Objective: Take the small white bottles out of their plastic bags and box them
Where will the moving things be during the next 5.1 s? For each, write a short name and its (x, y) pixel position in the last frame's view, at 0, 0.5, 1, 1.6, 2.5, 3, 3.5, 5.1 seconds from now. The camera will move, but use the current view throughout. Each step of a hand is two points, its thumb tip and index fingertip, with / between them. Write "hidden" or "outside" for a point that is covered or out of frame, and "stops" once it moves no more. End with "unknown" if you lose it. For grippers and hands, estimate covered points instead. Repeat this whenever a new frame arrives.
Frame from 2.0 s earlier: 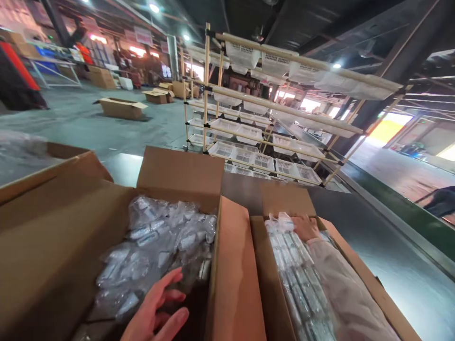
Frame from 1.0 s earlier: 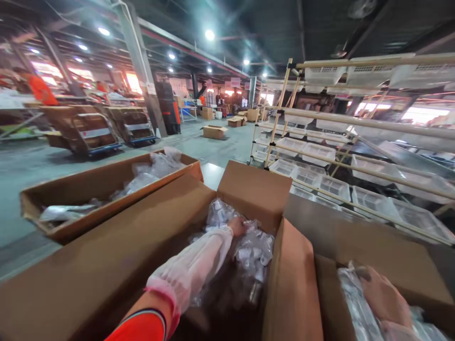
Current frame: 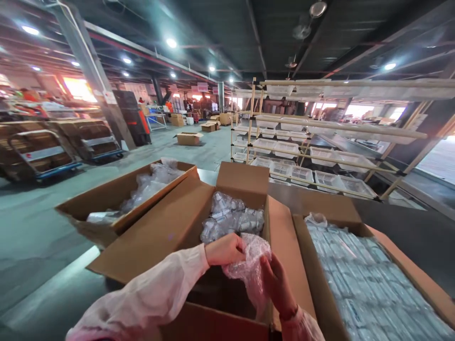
small white bottle in bubble-wrap bag: (250, 268) (259, 306) outside outside (262, 315) (270, 277) (268, 288) hidden
left hand: (247, 260)/(244, 266) (260, 292)/(254, 276) (262, 319)/(257, 296) outside/(252, 337) (249, 298)/(254, 267) (262, 292)/(259, 288) (255, 286)/(258, 278) unknown
right hand: (261, 256)/(254, 255) (279, 315)/(265, 295) (273, 307)/(267, 293) (265, 336)/(264, 340) (268, 311)/(264, 313) (274, 332)/(272, 307) (276, 310)/(282, 290) unknown

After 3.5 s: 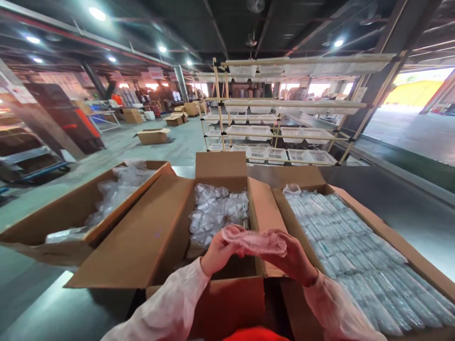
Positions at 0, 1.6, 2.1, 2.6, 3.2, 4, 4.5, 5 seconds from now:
small white bottle in bubble-wrap bag: hidden hidden hidden hidden (246, 232) (250, 263) (248, 294) (252, 286)

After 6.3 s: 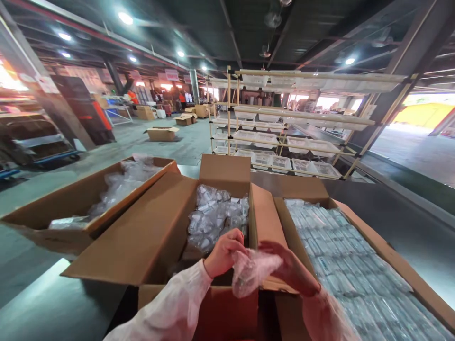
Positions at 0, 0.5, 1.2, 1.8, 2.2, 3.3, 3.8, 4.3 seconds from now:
small white bottle in bubble-wrap bag: (252, 269) (260, 257) (261, 239) (305, 200) hidden hidden hidden hidden
small white bottle in bubble-wrap bag: hidden hidden hidden hidden hidden (233, 215) (248, 232) (249, 247)
left hand: (254, 256)/(247, 263) (249, 263)/(246, 264) (256, 242)/(255, 238) unknown
right hand: (259, 268)/(256, 249) (271, 249)/(262, 243) (268, 240)/(267, 233) (305, 193)/(307, 197) (295, 194)/(295, 196) (245, 219)/(243, 220) (260, 235)/(251, 233) (261, 247)/(256, 238)

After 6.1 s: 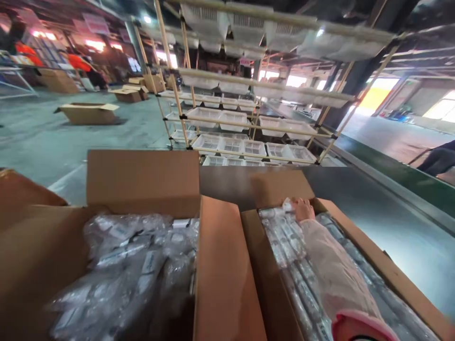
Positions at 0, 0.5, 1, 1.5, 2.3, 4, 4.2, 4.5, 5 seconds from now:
small white bottle in bubble-wrap bag: hidden hidden (140, 266) outside hidden hidden hidden hidden hidden

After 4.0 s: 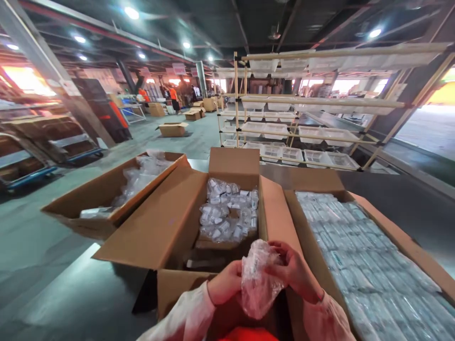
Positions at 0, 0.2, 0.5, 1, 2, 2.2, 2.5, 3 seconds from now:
small white bottle in bubble-wrap bag: (260, 278) (262, 283) (264, 280) (267, 279) (266, 234) (254, 237) (265, 240) (258, 244)
left hand: (262, 285)/(264, 281) (257, 290)/(261, 285) (258, 284)/(261, 275) (266, 288)/(270, 280) (233, 243)/(234, 233) (261, 245)/(266, 246) (262, 238)/(265, 242) unknown
right hand: (264, 268)/(267, 245) (270, 271)/(271, 247) (273, 284)/(265, 248) (275, 298)/(264, 267) (277, 249)/(266, 238) (272, 259)/(267, 236) (273, 252)/(279, 255) (256, 270)/(256, 266)

